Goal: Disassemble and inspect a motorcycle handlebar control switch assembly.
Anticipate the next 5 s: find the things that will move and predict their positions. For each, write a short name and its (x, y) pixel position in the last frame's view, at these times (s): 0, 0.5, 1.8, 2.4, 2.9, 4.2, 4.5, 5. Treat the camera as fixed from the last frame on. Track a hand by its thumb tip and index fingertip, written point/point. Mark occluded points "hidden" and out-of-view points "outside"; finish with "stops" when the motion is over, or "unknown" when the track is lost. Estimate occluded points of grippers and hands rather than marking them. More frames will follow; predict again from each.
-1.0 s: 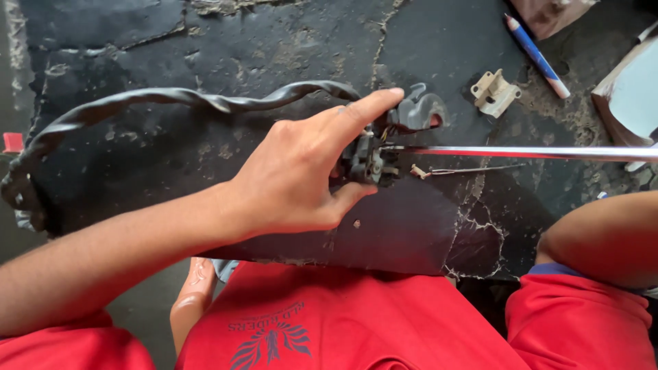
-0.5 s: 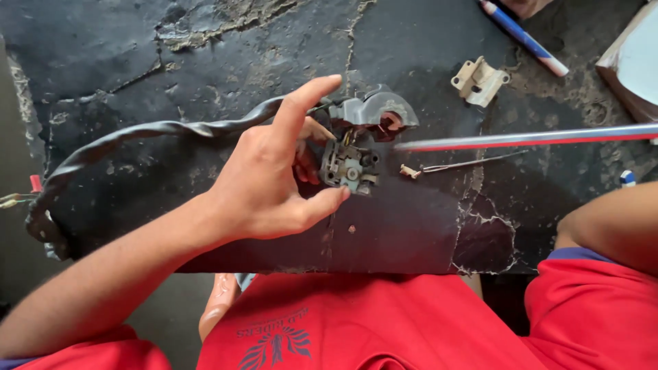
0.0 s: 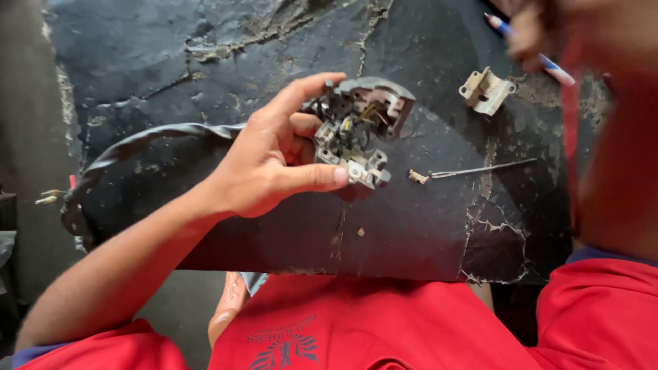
handlebar switch assembly with cable: (360, 134) (368, 151) (375, 139) (385, 135) (382, 146) (364, 151) stops
orange-handled screwdriver: (571, 98) (463, 117) (475, 137) stops
left hand: (341, 177)/(343, 80) (344, 193)/(355, 93) (356, 193)/(341, 84) (362, 186)/(348, 85) (348, 188)/(348, 86) (354, 181)/(325, 120) (356, 173)/(323, 126) (360, 181)/(315, 135)
right hand: outside/(506, 29) (424, 37)/(442, 33) (409, 135)/(411, 99) (419, 108)/(390, 95) (416, 103)/(386, 110) (396, 151)/(370, 111) (391, 143)/(366, 109) (381, 166)/(365, 121)

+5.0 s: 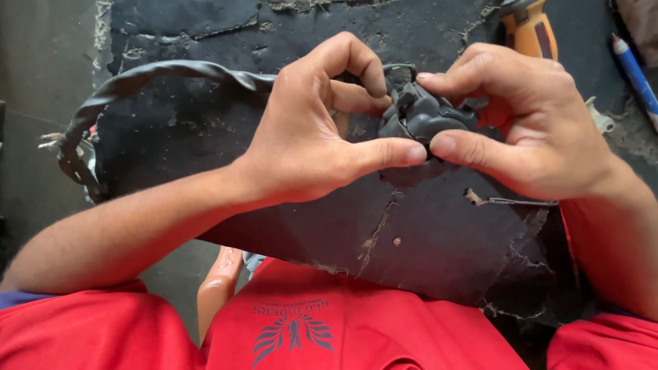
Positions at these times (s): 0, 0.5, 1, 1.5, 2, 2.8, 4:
handlebar switch assembly with cable: (424, 118) (415, 122) (411, 126) (447, 146) (439, 165) (431, 119) (427, 126)
left hand: (415, 157)/(373, 94) (408, 165)/(367, 102) (404, 137)/(391, 55) (405, 181)/(430, 72) (415, 228)/(431, 114) (397, 174)/(421, 57) (390, 176)/(436, 39)
right hand: (438, 145)/(430, 90) (426, 151)/(425, 90) (394, 216)/(410, 68) (414, 195)/(447, 93) (432, 227)/(425, 117) (469, 117)/(472, 59) (588, 155)/(647, 109)

